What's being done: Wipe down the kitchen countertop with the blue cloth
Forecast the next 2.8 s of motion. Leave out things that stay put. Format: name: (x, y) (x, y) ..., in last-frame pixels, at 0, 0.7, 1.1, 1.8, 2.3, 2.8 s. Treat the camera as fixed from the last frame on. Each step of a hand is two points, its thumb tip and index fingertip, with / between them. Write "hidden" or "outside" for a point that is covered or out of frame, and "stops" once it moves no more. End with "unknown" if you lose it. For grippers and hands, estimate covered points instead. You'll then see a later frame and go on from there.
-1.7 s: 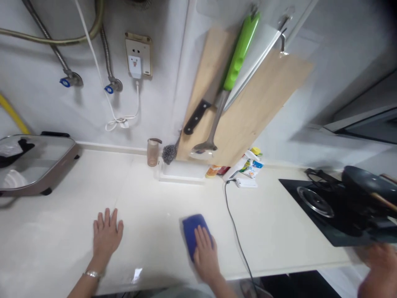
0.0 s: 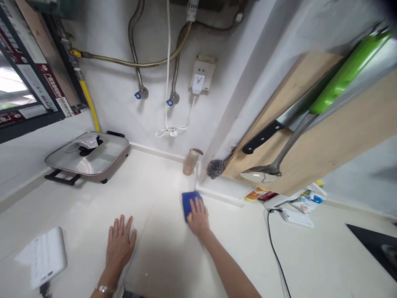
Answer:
blue cloth: (192, 206) (188, 242) (176, 195) (158, 164) (132, 166) (108, 201)
left hand: (133, 231)/(131, 218) (121, 221)/(115, 212) (122, 221)/(116, 211) (121, 224)/(117, 209) (121, 224)/(118, 208) (115, 221)/(106, 211)
right hand: (191, 214)/(192, 201) (185, 260)/(183, 237) (169, 204)/(173, 191) (152, 168)/(156, 160) (127, 174)/(128, 165) (108, 214)/(102, 203)

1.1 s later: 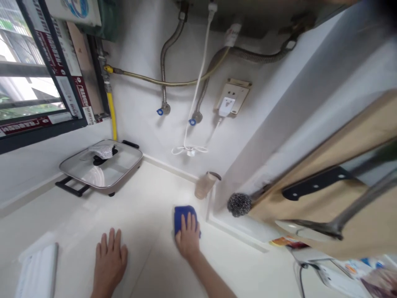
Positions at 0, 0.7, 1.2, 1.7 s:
blue cloth: (185, 222) (169, 180) (143, 179) (112, 218)
left hand: (123, 248)/(119, 232) (121, 248)/(121, 230) (122, 249)/(121, 230) (116, 245)/(108, 232)
right hand: (177, 232)/(183, 216) (163, 184)/(168, 176) (136, 187)/(139, 177) (110, 234)/(106, 220)

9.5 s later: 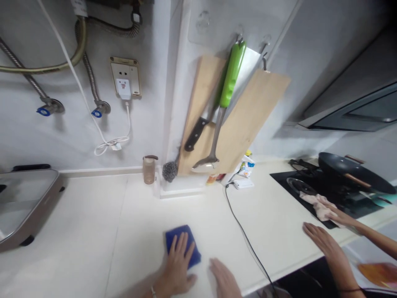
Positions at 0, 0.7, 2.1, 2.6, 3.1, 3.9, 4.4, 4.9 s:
blue cloth: (182, 246) (212, 274) hidden (216, 218) (235, 274) (178, 294) outside outside
right hand: (221, 282)/(211, 268) (203, 278)/(198, 256) unknown

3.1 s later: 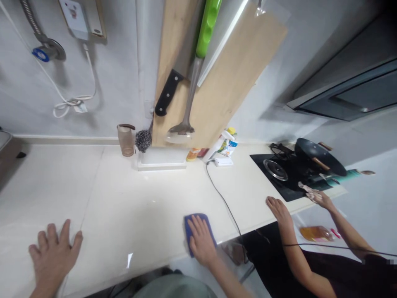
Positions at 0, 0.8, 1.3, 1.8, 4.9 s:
blue cloth: (199, 233) (146, 249) (54, 294) (32, 293) (122, 226)
left hand: (78, 235)/(68, 220) (51, 245)/(54, 234) outside (43, 289)/(42, 271) (136, 238)/(135, 218)
right hand: (194, 236)/(189, 220) (135, 272)/(129, 249) outside (100, 248)/(87, 243) unknown

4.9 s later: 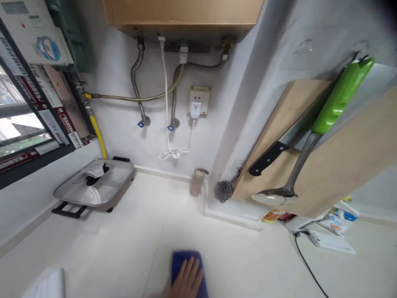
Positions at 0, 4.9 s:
blue cloth: (189, 274) (161, 183)
left hand: outside/(203, 273) (173, 184)/(166, 177)

